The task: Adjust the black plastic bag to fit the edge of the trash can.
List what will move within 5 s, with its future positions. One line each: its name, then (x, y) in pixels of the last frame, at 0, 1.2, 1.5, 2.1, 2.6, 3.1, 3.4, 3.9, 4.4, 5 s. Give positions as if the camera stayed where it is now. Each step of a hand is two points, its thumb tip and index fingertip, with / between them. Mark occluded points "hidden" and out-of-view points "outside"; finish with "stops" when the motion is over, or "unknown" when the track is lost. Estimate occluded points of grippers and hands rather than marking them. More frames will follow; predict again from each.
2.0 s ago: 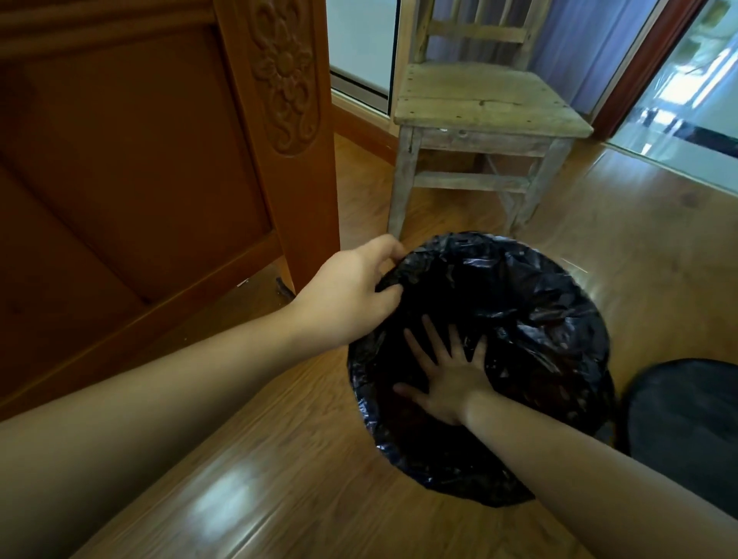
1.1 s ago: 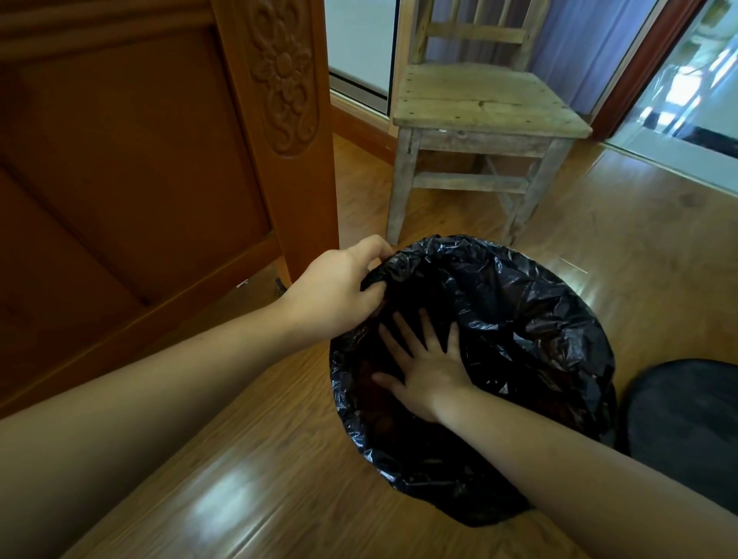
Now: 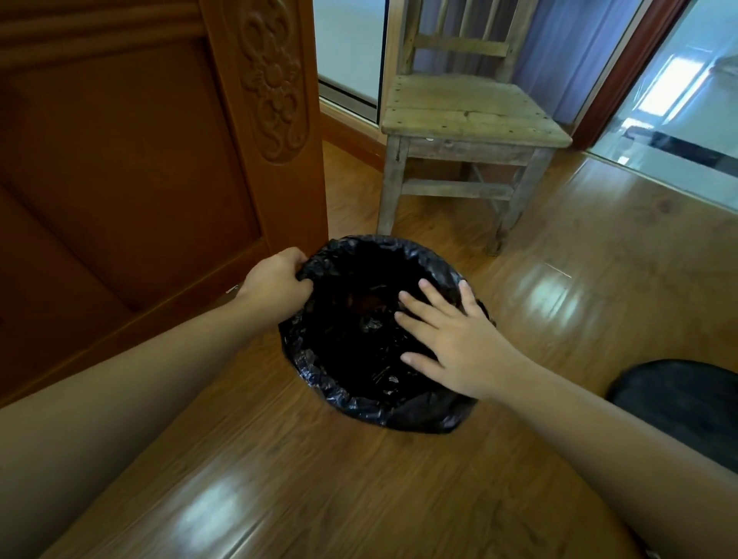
black plastic bag: (381, 332) (387, 286) (385, 285) (376, 285) stops
red plastic trash can: (381, 339) (386, 298) (383, 298) (376, 297) stops
left hand: (313, 276)/(313, 261) (374, 352)/(381, 341) (344, 338)/(361, 336) (388, 350)/(391, 336) (376, 337)/(384, 336) (364, 345)/(379, 337) (337, 336)/(358, 332) (381, 346)/(382, 332) (362, 343)/(370, 338) (385, 358)/(381, 328)
right hand: (400, 350)/(392, 304) (397, 357)/(402, 341) (414, 347)/(414, 337) (391, 353)/(401, 335) (407, 354)/(403, 336) (401, 357)/(400, 337) (421, 341)/(417, 329) (396, 348)/(398, 331) (383, 355)/(386, 338) (409, 358)/(409, 353)

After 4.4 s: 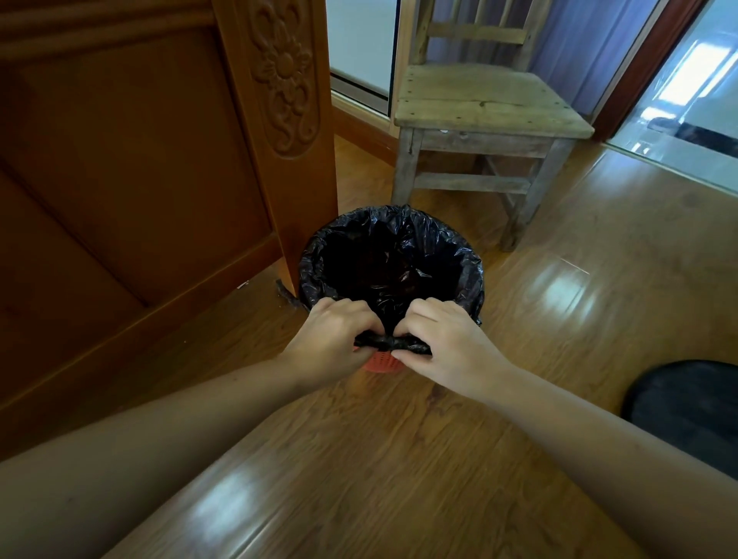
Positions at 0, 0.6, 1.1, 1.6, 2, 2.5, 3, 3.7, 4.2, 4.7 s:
left hand: (374, 341)/(383, 335) (398, 357)/(394, 326) (381, 346)/(389, 335) (370, 343)/(374, 327) (372, 345)/(378, 334) (403, 361)/(395, 329) (364, 335)/(375, 330) (393, 346)/(395, 335) (357, 335)/(372, 330) (382, 346)/(392, 339)
right hand: (396, 353)/(399, 336) (422, 357)/(423, 352) (412, 355)/(411, 337) (440, 336)/(434, 331) (416, 347)/(417, 335) (410, 349)/(411, 332) (417, 353)/(416, 330) (406, 351)/(410, 337) (438, 340)/(437, 335) (407, 358)/(408, 337)

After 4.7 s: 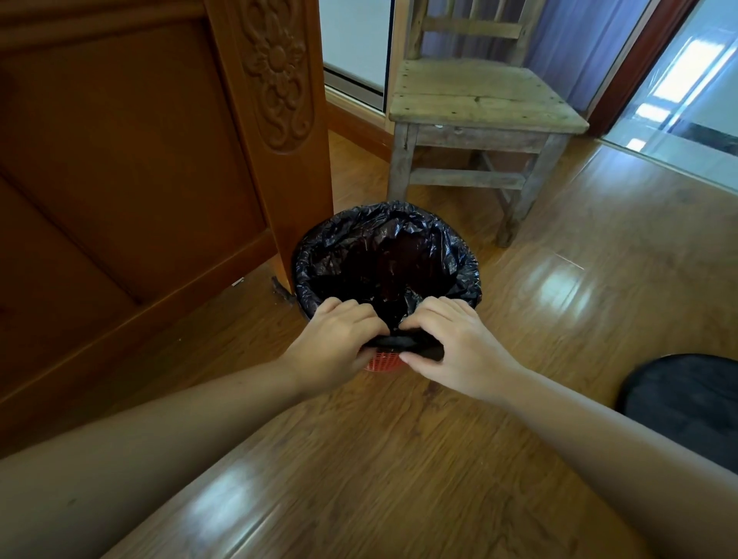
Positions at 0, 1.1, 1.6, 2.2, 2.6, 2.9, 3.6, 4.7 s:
left hand: (378, 342)/(387, 335) (370, 337)/(379, 334) (391, 353)/(385, 326) (354, 343)/(372, 336) (399, 362)/(387, 327) (352, 338)/(373, 330) (379, 336)/(382, 326) (369, 333)/(373, 322)
right hand: (402, 353)/(403, 332) (419, 347)/(415, 332) (417, 340)/(414, 328) (437, 339)/(428, 327) (424, 339)/(420, 330) (414, 348)/(415, 323) (405, 344)/(408, 327) (444, 328)/(439, 311)

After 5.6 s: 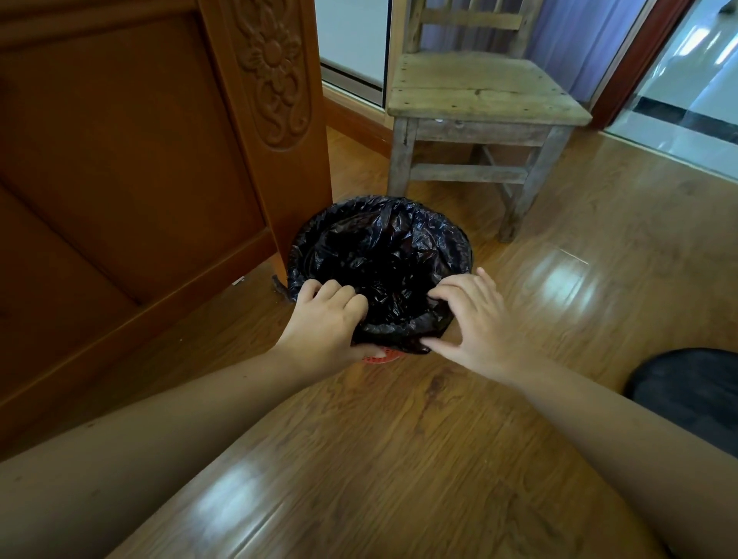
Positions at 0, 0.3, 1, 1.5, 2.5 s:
left hand: (382, 357)/(352, 325) (376, 359)/(354, 326) (398, 340)/(388, 323) (358, 340)/(365, 325) (362, 285)/(352, 265)
right hand: (425, 341)/(433, 294) (430, 332)/(445, 273) (410, 334)/(416, 311) (444, 326)/(448, 297) (405, 293)/(412, 261)

